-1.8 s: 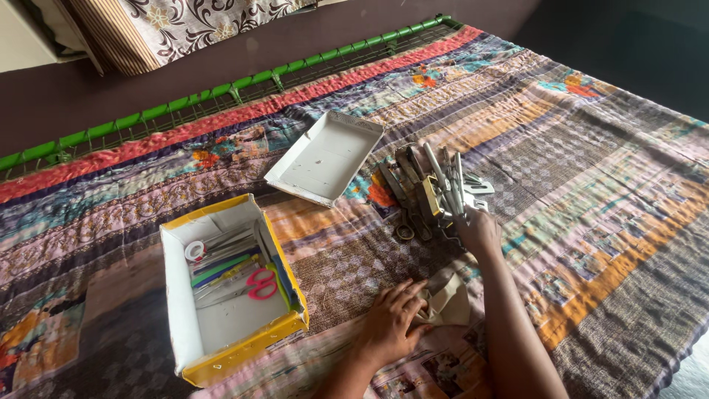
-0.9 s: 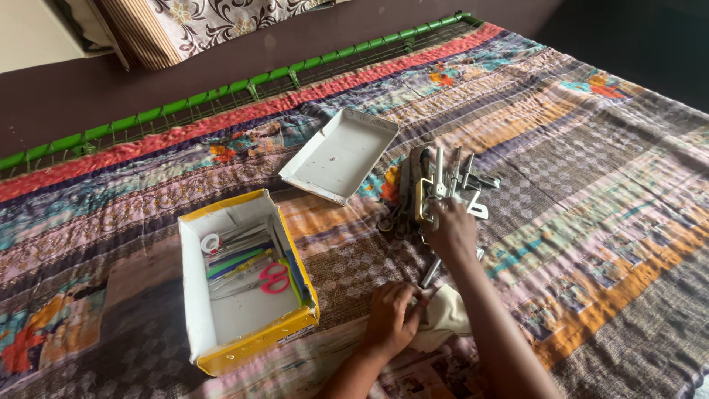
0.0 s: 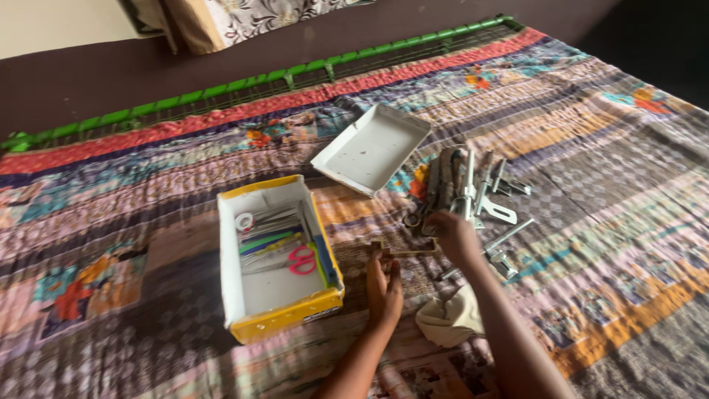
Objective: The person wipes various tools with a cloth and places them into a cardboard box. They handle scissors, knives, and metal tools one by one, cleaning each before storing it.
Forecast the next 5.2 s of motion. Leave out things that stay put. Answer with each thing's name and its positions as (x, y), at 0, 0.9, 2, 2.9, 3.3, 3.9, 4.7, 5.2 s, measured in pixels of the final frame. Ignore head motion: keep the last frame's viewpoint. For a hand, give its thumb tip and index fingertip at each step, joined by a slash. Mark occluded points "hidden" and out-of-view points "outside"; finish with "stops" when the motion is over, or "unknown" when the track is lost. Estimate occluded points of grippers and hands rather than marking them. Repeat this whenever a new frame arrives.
beige cloth: (449, 318) (449, 318) (393, 259) (370, 253) (373, 256) (371, 250) (395, 256) (395, 266)
brass door handle: (405, 250) (386, 281) (355, 265) (348, 249) (340, 247) (344, 244) (344, 274) (352, 275)
left hand: (397, 261)/(390, 251) (384, 255)/(388, 254) (374, 248)/(386, 244) (341, 258)/(378, 236) (341, 257)/(378, 238) (354, 250)/(380, 239) (378, 252)/(389, 260) (355, 252)/(373, 252)
right hand: (439, 232)/(426, 223) (421, 251)/(415, 246) (400, 271)/(387, 250) (379, 269)/(357, 256) (382, 262)/(365, 257) (378, 273)/(362, 257) (395, 243)/(390, 231) (386, 249)/(380, 236)

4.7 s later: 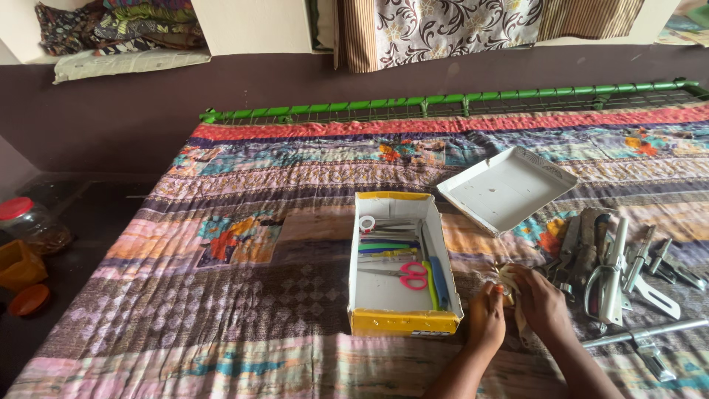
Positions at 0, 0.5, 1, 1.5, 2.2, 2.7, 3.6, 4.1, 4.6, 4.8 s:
beige cloth: (514, 295) (515, 305) (541, 306) (560, 314) (596, 287) (625, 300) (532, 297) (524, 279) (522, 289) (523, 275)
brass door handle: (501, 288) (494, 293) (516, 290) (517, 290) (529, 277) (522, 274) (525, 262) (535, 269) (526, 262) (532, 252)
left hand: (497, 284)/(504, 297) (467, 277)/(482, 284) (456, 275)/(493, 289) (455, 272)/(484, 287) (516, 286)/(514, 294) (510, 284)/(507, 296) (510, 285)/(518, 274) (511, 291)/(519, 284) (523, 284)/(511, 270) (537, 279)/(499, 244)
right hand: (518, 281)/(516, 267) (508, 284)/(506, 269) (538, 277)/(533, 267) (554, 289)/(541, 266) (596, 264)/(597, 245) (552, 277)/(548, 269) (549, 261)/(530, 260) (538, 266)/(525, 263) (530, 266)/(528, 261) (535, 275)/(542, 262)

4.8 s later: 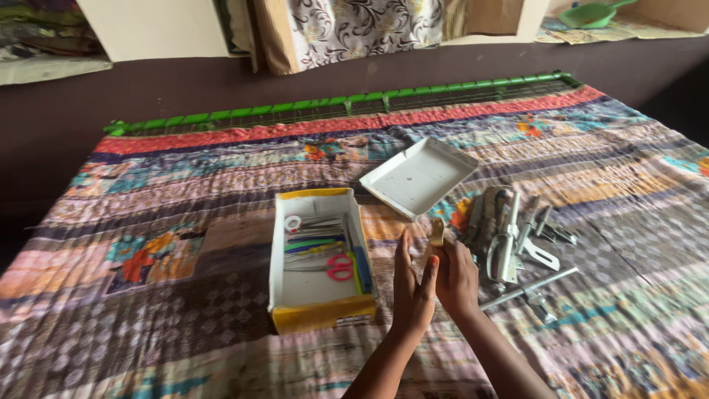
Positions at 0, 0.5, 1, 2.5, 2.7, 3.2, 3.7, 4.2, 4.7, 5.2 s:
beige cloth: (430, 257) (427, 273) (434, 274) (399, 286) (407, 296) (406, 274) (398, 274) (384, 275) (437, 277) (409, 269)
brass door handle: (436, 235) (387, 249) (377, 257) (372, 276) (373, 273) (379, 269) (377, 276) (368, 271) (381, 285) (372, 285)
left hand: (435, 259)/(406, 232) (394, 244)/(398, 248) (387, 248)/(387, 258) (355, 249)/(366, 270) (353, 249)/(365, 270) (368, 249)/(378, 264) (341, 253)/(370, 261) (337, 263)/(365, 265) (325, 255)/(352, 265) (308, 257)/(340, 264)
right hand: (441, 255)/(445, 243) (397, 293)/(394, 272) (400, 293)/(390, 277) (399, 296)/(387, 278) (397, 295)/(384, 281) (395, 291)/(385, 272) (402, 289)/(383, 272) (395, 295)/(374, 279) (431, 267)/(417, 251) (400, 284)/(392, 271)

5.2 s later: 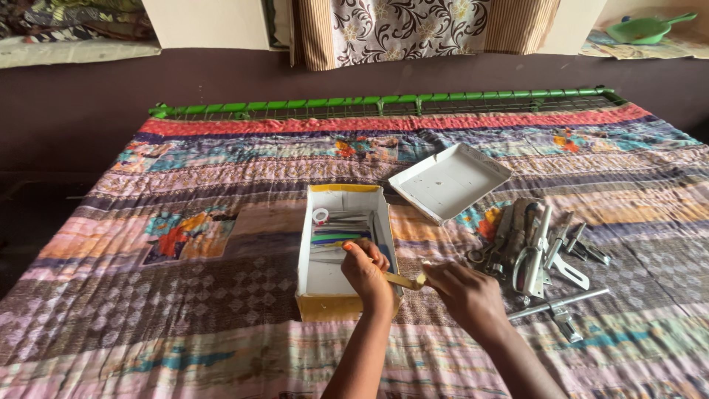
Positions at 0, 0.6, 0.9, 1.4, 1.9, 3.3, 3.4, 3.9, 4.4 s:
beige cloth: (434, 269) (438, 326) (438, 326) (438, 326) (438, 326) (438, 326) (438, 326) (438, 326) (437, 320)
brass door handle: (401, 279) (384, 266) (393, 262) (409, 265) (391, 258) (338, 265) stops
left hand: (342, 244)/(370, 255) (320, 240)/(353, 250) (347, 228)/(371, 235) (372, 219)/(375, 224) (321, 228)/(307, 212) (318, 230)/(310, 211) (318, 230)/(309, 211) (318, 230)/(310, 212) (313, 227)/(308, 213)
right hand: (429, 282)/(423, 267) (426, 304)/(443, 288) (418, 282)/(423, 266) (435, 272)/(435, 267) (421, 272)/(419, 263) (361, 269)/(368, 261) (357, 267)/(363, 263) (356, 260)/(360, 261) (416, 292)/(418, 281)

